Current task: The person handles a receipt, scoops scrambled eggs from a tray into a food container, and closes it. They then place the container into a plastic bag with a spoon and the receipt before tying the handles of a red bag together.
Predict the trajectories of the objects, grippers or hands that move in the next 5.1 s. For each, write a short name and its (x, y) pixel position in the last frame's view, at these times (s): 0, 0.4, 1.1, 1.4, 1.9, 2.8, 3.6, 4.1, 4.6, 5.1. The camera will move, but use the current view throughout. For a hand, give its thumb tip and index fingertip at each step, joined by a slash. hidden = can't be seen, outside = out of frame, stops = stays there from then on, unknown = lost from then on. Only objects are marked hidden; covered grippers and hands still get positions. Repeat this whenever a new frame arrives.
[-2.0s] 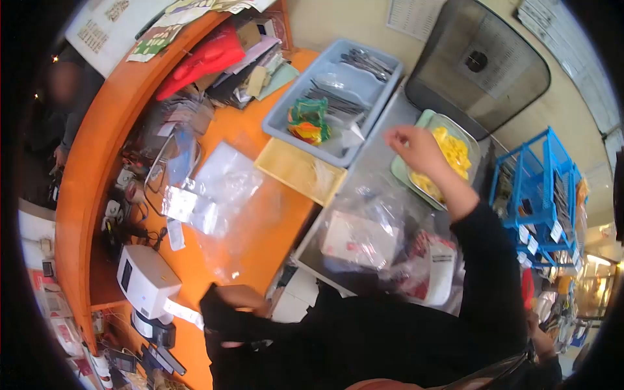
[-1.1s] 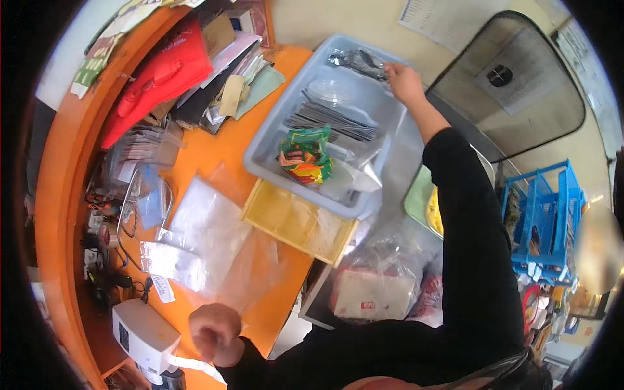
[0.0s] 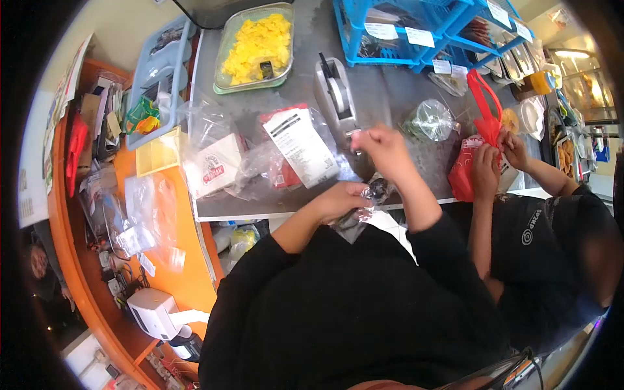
black plastic spoon in clear wrapper: (371, 197) (381, 188) (381, 170) (390, 185) (294, 167) (288, 168) (272, 187) (250, 249) (261, 259) (231, 292)
red food box in clear bag with receipt: (293, 148) (293, 148) (293, 148) (293, 148) (293, 148) (296, 149) (284, 161) (265, 200) (274, 207) (229, 237)
left hand: (371, 205)/(376, 202) (379, 171)/(389, 179) (367, 143)/(374, 152) (362, 159)/(375, 162) (266, 180)/(274, 169) (272, 166)/(272, 163) (252, 197)/(255, 180) (235, 259)/(236, 224) (244, 263)/(250, 251) (215, 302)/(198, 259)
right hand: (355, 138)/(357, 146) (389, 224)/(389, 230) (391, 208)/(395, 212) (421, 201)/(425, 211) (328, 153)/(339, 152) (320, 172)/(325, 171) (321, 197)/(323, 167) (343, 259)/(313, 189) (369, 284)/(312, 194) (307, 312)/(277, 242)

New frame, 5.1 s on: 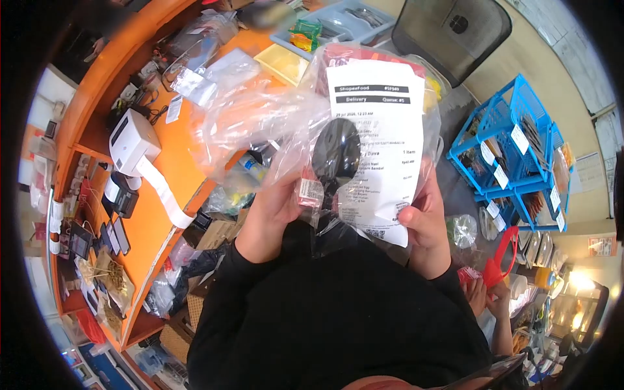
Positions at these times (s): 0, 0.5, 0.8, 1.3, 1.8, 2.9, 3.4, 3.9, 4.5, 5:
black plastic spoon in clear wrapper: (333, 168) (164, 105) (113, 55) (102, 40) hidden hidden hidden hidden hidden hidden
red food box in clear bag with receipt: (367, 144) (180, 75) (120, 51) (109, 33) hidden hidden hidden hidden hidden hidden
red tote bag with receipt: (485, 273) (485, 273) (485, 273) (485, 273) (485, 273) (457, 263) (443, 253) (435, 242) (450, 229) (452, 221)
left hand: (297, 163)/(317, 132) (153, 106)/(169, 88) (99, 79)/(104, 70) (94, 76)/(89, 77) unknown
right hand: (401, 216)/(411, 170) (184, 105)/(203, 72) (123, 49)/(134, 39) (117, 26)/(122, 26) unknown

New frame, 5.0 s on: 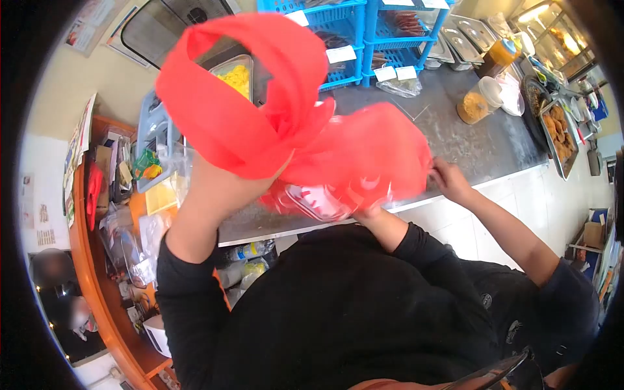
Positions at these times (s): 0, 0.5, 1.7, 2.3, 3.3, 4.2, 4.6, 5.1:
red tote bag with receipt: (327, 156) (255, 196) (266, 200) (267, 207) (276, 210) stops
left hand: (284, 144)/(278, 123) (235, 164)/(231, 152) (239, 190)/(247, 186) (244, 216)/(244, 204) (249, 207)/(248, 204) (255, 206)/(245, 196) (255, 206)/(247, 195) (253, 208)/(252, 205)
right hand: (373, 157)/(368, 162) (379, 163)/(381, 163) (250, 190)/(248, 185) (254, 197)/(243, 194) (262, 203)/(257, 201) (265, 203)/(263, 199) (266, 207)/(262, 204) (267, 202)/(257, 198)

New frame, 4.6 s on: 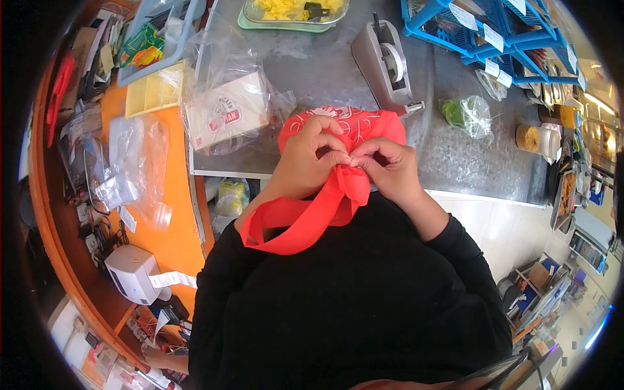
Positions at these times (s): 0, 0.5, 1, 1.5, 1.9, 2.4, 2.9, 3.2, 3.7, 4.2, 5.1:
red tote bag with receipt: (339, 158) (337, 155) (336, 152) (332, 147) (332, 143) (337, 143) (333, 143) (340, 152) (342, 153) (353, 138) (349, 159)
left hand: (343, 154)/(336, 134) (340, 156)/(340, 151) (337, 145)/(335, 141) (336, 155)/(344, 138) (335, 158)/(340, 141) (332, 147)/(337, 133) (331, 147)/(337, 134) (335, 143)/(339, 129) (341, 139)/(344, 125) (345, 127)/(341, 108) (347, 170)/(349, 162)
right hand: (356, 160)/(356, 156) (360, 153)/(352, 145) (361, 146)/(353, 140) (353, 141)/(350, 133) (364, 132)/(359, 124) (364, 139)/(353, 130) (364, 120)/(359, 111) (367, 135)/(359, 126) (366, 109)/(363, 100) (412, 126)/(410, 121) (375, 156)/(371, 140)

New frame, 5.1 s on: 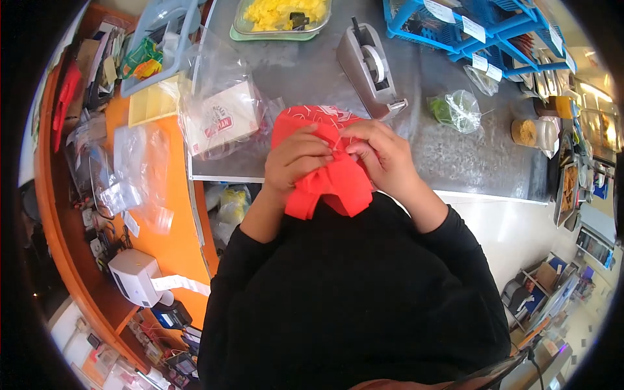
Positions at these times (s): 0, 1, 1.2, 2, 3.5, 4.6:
red tote bag with receipt: (327, 156) (318, 148) (320, 145) (325, 146) (331, 154) (384, 152)
left hand: (325, 167)/(327, 159) (328, 159)/(327, 142) (326, 156)/(327, 139) (331, 170)/(329, 138) (321, 158)/(327, 141) (306, 104)/(350, 118)
right hand: (352, 152)/(345, 136) (349, 148)/(341, 136) (350, 149)/(344, 133) (365, 135)/(362, 125) (354, 135)/(344, 130) (484, 110)/(480, 116)

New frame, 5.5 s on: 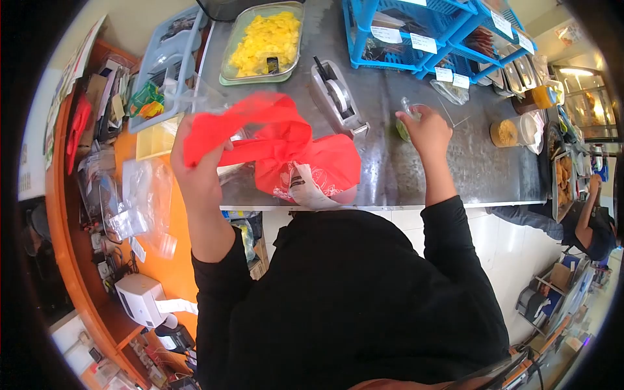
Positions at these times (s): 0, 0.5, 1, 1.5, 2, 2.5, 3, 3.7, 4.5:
red tote bag with receipt: (304, 166) (287, 170) (283, 166) (282, 165) (288, 163) (292, 164) (290, 168) (293, 152) (300, 148)
green cup in clear plastic bag: (409, 123) (409, 119) (368, 85) hidden hidden hidden (273, 113) (272, 113) hidden
left hand: (224, 135)/(218, 122) (172, 117)/(199, 123) (232, 121)/(221, 96) (260, 115)/(252, 93) (267, 117)/(262, 102) (265, 122)/(265, 114) (263, 123)/(267, 116) (273, 117)/(271, 118) (250, 123)/(258, 119)
right hand: (404, 113)/(414, 109) (408, 108)/(418, 112) (385, 56)/(381, 51) (266, 99)/(254, 92) (264, 115)/(256, 105) (277, 113)/(270, 92) (276, 125)/(276, 120) (265, 76)/(268, 75) (322, 50)/(319, 56)

